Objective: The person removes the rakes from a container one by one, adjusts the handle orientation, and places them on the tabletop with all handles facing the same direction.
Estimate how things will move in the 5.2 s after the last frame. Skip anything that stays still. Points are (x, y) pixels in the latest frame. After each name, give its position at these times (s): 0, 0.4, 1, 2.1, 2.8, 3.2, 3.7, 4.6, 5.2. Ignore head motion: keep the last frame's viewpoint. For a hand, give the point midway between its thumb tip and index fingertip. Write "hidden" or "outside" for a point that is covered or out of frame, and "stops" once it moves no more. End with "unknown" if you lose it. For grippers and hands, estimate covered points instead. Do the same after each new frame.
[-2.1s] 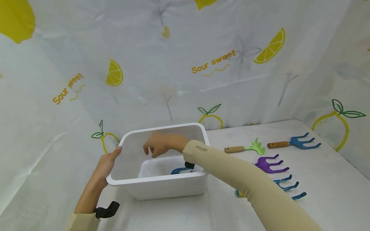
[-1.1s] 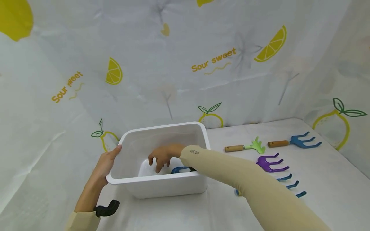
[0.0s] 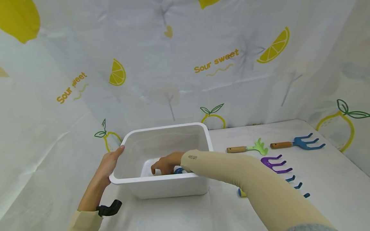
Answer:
blue rake with yellow handle: (176, 172) (176, 172) (177, 172) (176, 169) (173, 163) (171, 158) (168, 155) (168, 143) (173, 132)
right hand: (162, 180) (165, 181) (165, 179) (168, 171) (163, 163) (160, 159) (157, 157) (156, 144) (160, 132)

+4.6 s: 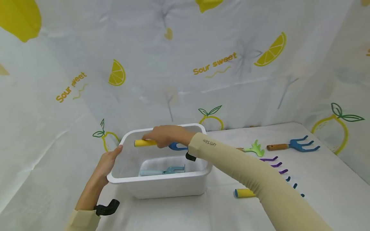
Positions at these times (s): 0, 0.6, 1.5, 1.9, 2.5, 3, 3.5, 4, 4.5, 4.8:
blue rake with yellow handle: (166, 144) (172, 133) (218, 121) (238, 120) (262, 127) (281, 134) (297, 144) (313, 156) (314, 162) (315, 163)
right hand: (154, 144) (158, 132) (199, 121) (220, 118) (244, 125) (265, 133) (283, 143) (301, 155) (305, 166) (305, 168)

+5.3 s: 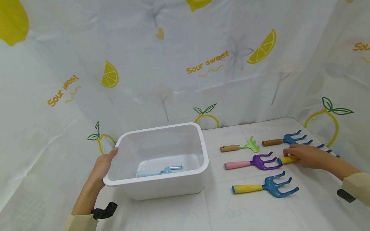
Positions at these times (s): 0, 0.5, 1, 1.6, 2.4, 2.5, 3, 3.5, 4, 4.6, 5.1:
right hand: (296, 162) (295, 147) (276, 127) (236, 121) (209, 119) (207, 118) (193, 120) (179, 126) (166, 133) (155, 141) (151, 149)

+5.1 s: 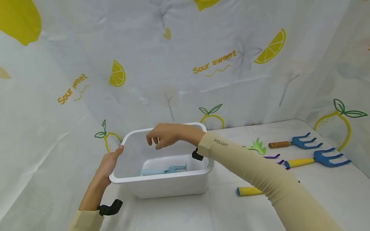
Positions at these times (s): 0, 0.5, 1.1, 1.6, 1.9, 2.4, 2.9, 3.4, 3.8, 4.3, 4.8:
pale light blue rake: (164, 171) (164, 171) (164, 171) (164, 171) (164, 171) (164, 171) (165, 171) (166, 171) (166, 170) (165, 168) (163, 161)
right hand: (156, 148) (156, 151) (155, 162) (155, 174) (159, 180) (159, 174) (162, 172) (162, 172) (160, 174) (157, 168) (155, 163)

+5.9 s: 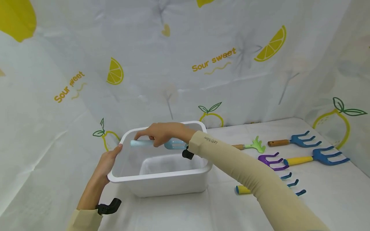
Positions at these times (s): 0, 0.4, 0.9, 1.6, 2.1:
pale light blue rake: (160, 143) (164, 137) (179, 131) (214, 128) (236, 132)
right hand: (150, 143) (152, 136) (168, 130) (201, 127) (223, 131)

